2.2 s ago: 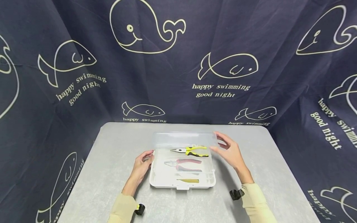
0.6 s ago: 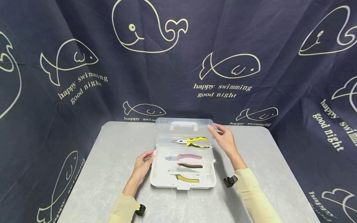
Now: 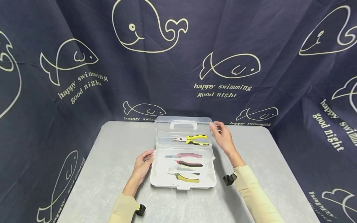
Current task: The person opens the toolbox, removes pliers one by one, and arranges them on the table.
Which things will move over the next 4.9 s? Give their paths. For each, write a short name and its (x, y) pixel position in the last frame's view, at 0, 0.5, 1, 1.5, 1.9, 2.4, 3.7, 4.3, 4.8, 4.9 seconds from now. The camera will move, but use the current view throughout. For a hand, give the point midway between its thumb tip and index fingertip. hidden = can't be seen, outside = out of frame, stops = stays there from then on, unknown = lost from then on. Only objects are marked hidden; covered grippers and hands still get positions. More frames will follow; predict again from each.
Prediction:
right hand: (215, 124) (216, 128) (217, 129) (216, 130) (215, 130) (214, 130) (213, 131) (212, 134) stops

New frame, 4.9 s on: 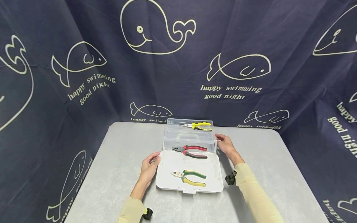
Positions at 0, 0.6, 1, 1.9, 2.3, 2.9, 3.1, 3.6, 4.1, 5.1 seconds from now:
right hand: (219, 139) (220, 135) (221, 131) (217, 122) (213, 120) (207, 119) (206, 119) (201, 122) (199, 125) (198, 127)

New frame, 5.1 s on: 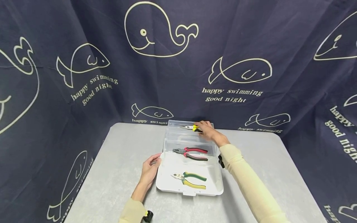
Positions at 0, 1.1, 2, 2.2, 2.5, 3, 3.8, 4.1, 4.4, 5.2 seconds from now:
yellow and black needle-nose pliers: (196, 128) (196, 128) (196, 129) (196, 128) (196, 128) (196, 129) (196, 127) (196, 128) (196, 127) (201, 123)

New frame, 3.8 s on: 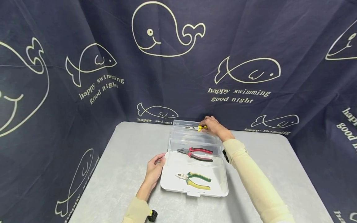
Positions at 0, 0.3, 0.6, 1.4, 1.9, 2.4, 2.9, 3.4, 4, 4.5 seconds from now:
yellow and black needle-nose pliers: (201, 128) (201, 128) (201, 128) (206, 123) (212, 121) (222, 121) (229, 126) (234, 131) (241, 139) (244, 146)
right hand: (203, 129) (203, 129) (202, 130) (207, 124) (213, 119) (224, 119) (231, 124) (237, 129) (244, 136) (248, 143)

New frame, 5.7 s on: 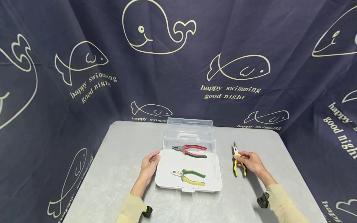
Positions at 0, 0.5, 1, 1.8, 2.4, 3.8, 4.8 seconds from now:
right hand: (240, 156) (240, 158) (239, 161) (244, 160) (245, 155) (236, 146) (221, 144)

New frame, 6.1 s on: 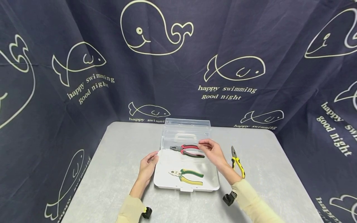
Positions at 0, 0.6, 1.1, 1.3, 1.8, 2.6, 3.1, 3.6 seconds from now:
right hand: (202, 144) (196, 146) (192, 147) (190, 147) (189, 150) (183, 153) stops

